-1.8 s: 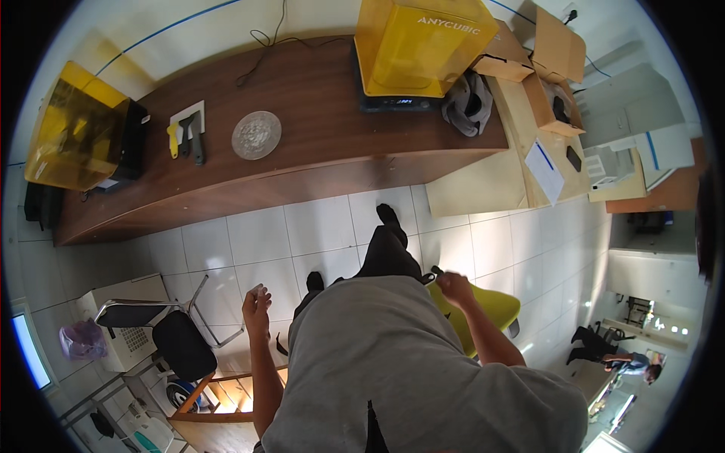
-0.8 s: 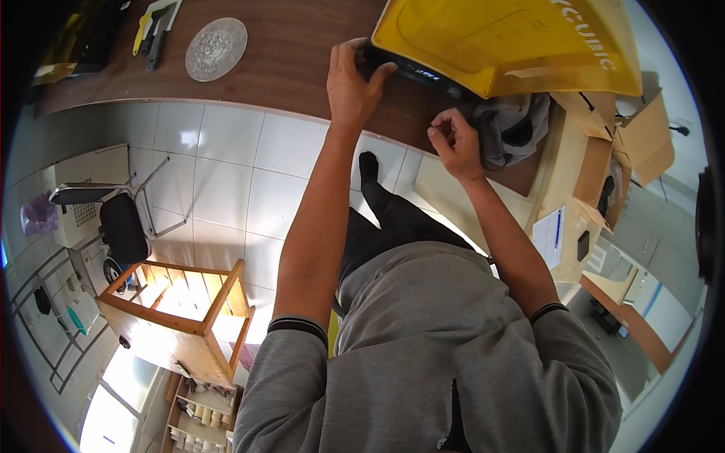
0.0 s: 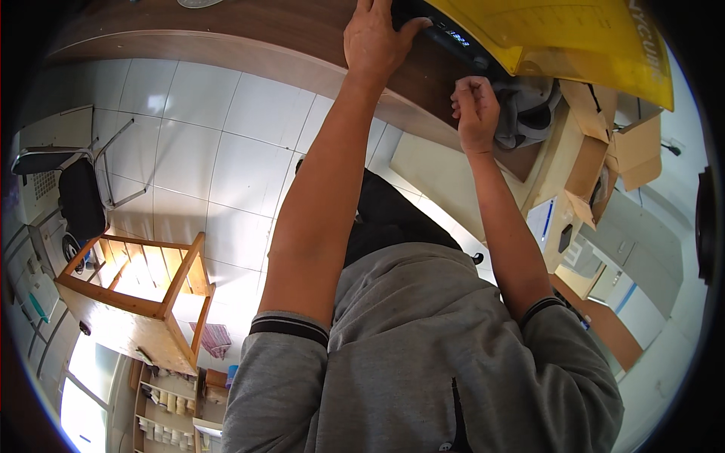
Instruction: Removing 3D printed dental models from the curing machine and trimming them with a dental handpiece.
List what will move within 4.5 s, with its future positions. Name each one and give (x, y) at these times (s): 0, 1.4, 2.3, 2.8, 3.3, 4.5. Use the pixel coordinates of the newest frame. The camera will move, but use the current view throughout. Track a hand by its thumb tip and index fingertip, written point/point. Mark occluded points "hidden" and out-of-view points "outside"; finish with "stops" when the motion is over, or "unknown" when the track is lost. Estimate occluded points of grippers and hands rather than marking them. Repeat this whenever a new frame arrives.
yellow Anycubic cover with blue sticker: (566, 36) (566, 36) (566, 36) (566, 36) outside hidden
left hand: (426, 15)/outside (422, 15)/outside (427, 15)/outside (439, 19)/outside outside unknown
right hand: (457, 83)/(460, 85) (476, 66)/(477, 84) (476, 66)/(477, 82) (477, 69)/(479, 84) (558, 83)/(549, 74) unknown

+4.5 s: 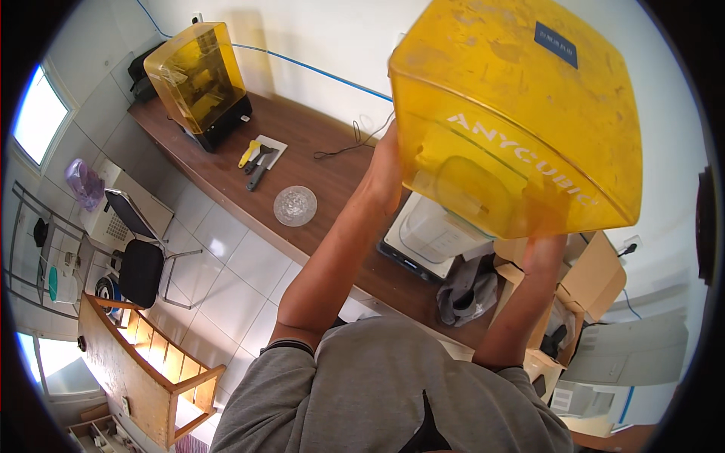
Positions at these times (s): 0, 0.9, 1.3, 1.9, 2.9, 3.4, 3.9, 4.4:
yellow Anycubic cover with blue sticker: (515, 122) (304, 169) (298, 180) (288, 165) stops
translucent white wash container: (442, 221) (442, 221) (442, 221) (442, 221) (443, 219) (444, 218) (448, 200) (369, 196)
blue-rimmed container lid with yellow label: (476, 193) (476, 193) (476, 193) (476, 193) (463, 203) (466, 201) (468, 182) (384, 179)
left hand: (406, 114)/(428, 113) (255, 193)/(266, 186) (252, 200)/(265, 198) (232, 198)/(236, 193) (423, 159)/(413, 179) (428, 159)/(425, 180) (415, 142)/(417, 168) (321, 201)/(335, 213)
right hand: (557, 200)/(548, 182) (345, 219)/(342, 208) (333, 231)/(333, 220) (316, 233)/(325, 234) (500, 218)/(478, 238) (493, 215)/(486, 238) (504, 191)/(492, 213) (392, 141)/(379, 160)

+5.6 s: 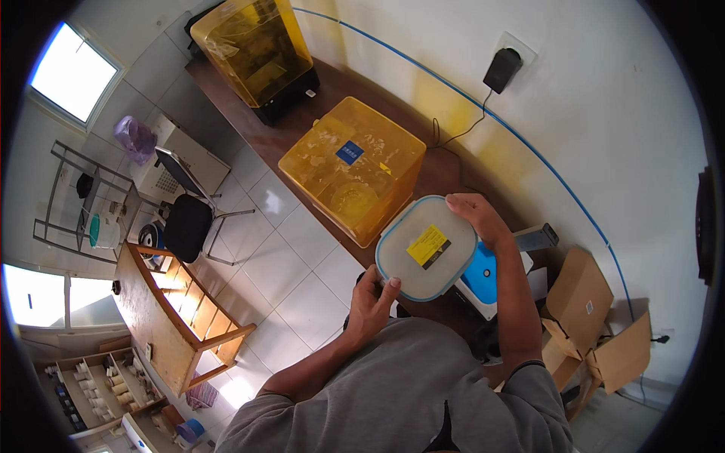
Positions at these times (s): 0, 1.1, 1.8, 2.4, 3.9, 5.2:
yellow Anycubic cover with blue sticker: (353, 169) (371, 160) (367, 162) (355, 156) stops
clear round curing plate: (353, 203) (353, 203) (265, 244) (470, 321) (480, 263) (488, 271)
left hand: (391, 272)/(392, 278) (343, 235)/(337, 230) (260, 254)/(260, 254) (414, 334)/(421, 311) (398, 290)/(404, 267) (394, 220)/(386, 228)
right hand: (448, 199)/(442, 214) (411, 99)/(423, 127) (404, 104)/(422, 132) (446, 100)/(441, 106) (497, 270)/(504, 261) (459, 259)/(455, 264)

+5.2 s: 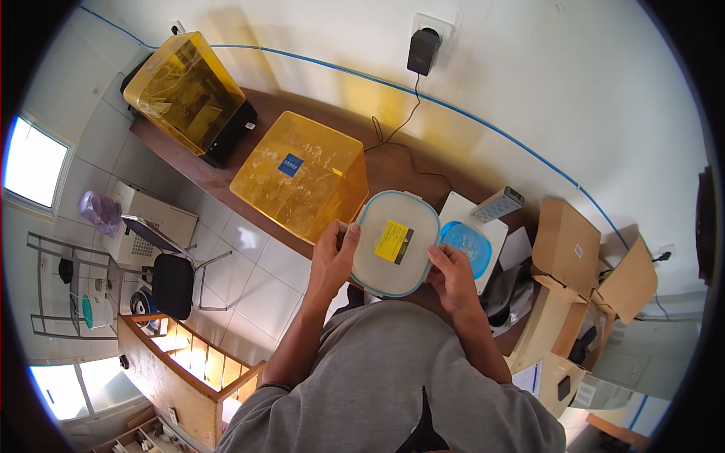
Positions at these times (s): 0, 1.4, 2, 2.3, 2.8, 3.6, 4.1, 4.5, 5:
blue-rimmed container lid with yellow label: (394, 243) (397, 242) (333, 313) (348, 350) (373, 345) (383, 358) (380, 361) (381, 364) hidden
left hand: (357, 228)/(352, 237) (337, 222)/(345, 227) (254, 271)/(289, 275) (307, 245)/(306, 240) (411, 257)/(390, 233) (410, 241)/(397, 246) (407, 244)/(390, 249) (411, 239)/(394, 243) (414, 235)/(394, 239)
right hand: (431, 247)/(428, 253) (406, 188)/(421, 189) (329, 362)/(335, 344) (353, 386)/(350, 379) (371, 390)/(365, 375) (383, 396)/(375, 382) (374, 394)/(382, 381) (375, 394)/(384, 382) unknown

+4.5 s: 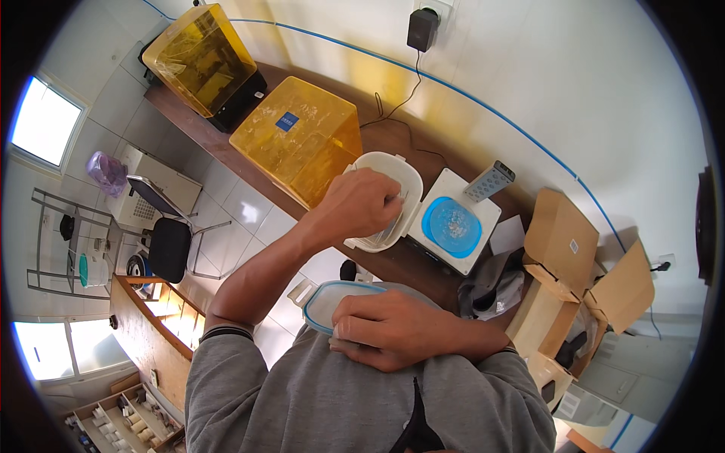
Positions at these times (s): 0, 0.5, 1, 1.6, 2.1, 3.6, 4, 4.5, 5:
blue-rimmed container lid with yellow label: (341, 307) hidden hidden (337, 306) (335, 306) (329, 294) stops
wire basket with grey printed models: (383, 207) (385, 206) (381, 206) (380, 207) (377, 191) (362, 188) (364, 186) stops
left hand: (395, 200)/(378, 204) (397, 195)/(377, 199) (395, 202)/(377, 203) (395, 206)/(379, 206) (386, 146)/(357, 157) (336, 112)/(335, 145) (333, 107)/(334, 142) (315, 96)/(322, 136) (287, 100)/(300, 138)

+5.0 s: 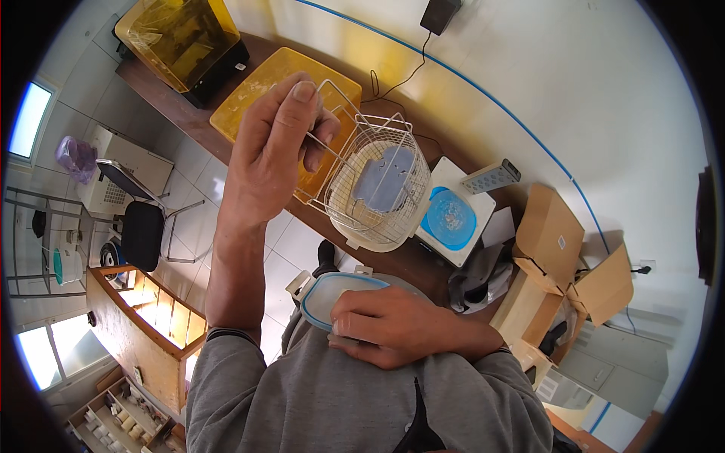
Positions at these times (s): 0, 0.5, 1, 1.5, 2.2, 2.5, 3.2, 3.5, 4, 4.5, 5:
blue-rimmed container lid with yellow label: (340, 300) (338, 301) (338, 304) (336, 305) (331, 305) (297, 287) (225, 86) (273, 83) (278, 89) stops
left hand: (302, 79)/(312, 127) (282, 81)/(298, 127) (281, 81)/(294, 129) (291, 81)/(299, 127) (202, 145)/(245, 153) (265, 305)/(272, 273) (186, 101)/(192, 101) (228, 92)/(229, 100) (200, 117)/(196, 116) (240, 203)/(245, 206) (245, 225)/(240, 219)
right hand: (336, 347)/(345, 333) (336, 349)/(344, 334) (333, 350)/(341, 335) (331, 352)/(339, 337) (338, 347)/(348, 335) (314, 329)/(329, 318) (341, 299)/(340, 284) (362, 294)/(364, 283) (408, 294)/(417, 285) (437, 285)/(440, 280) (432, 292)/(435, 287)

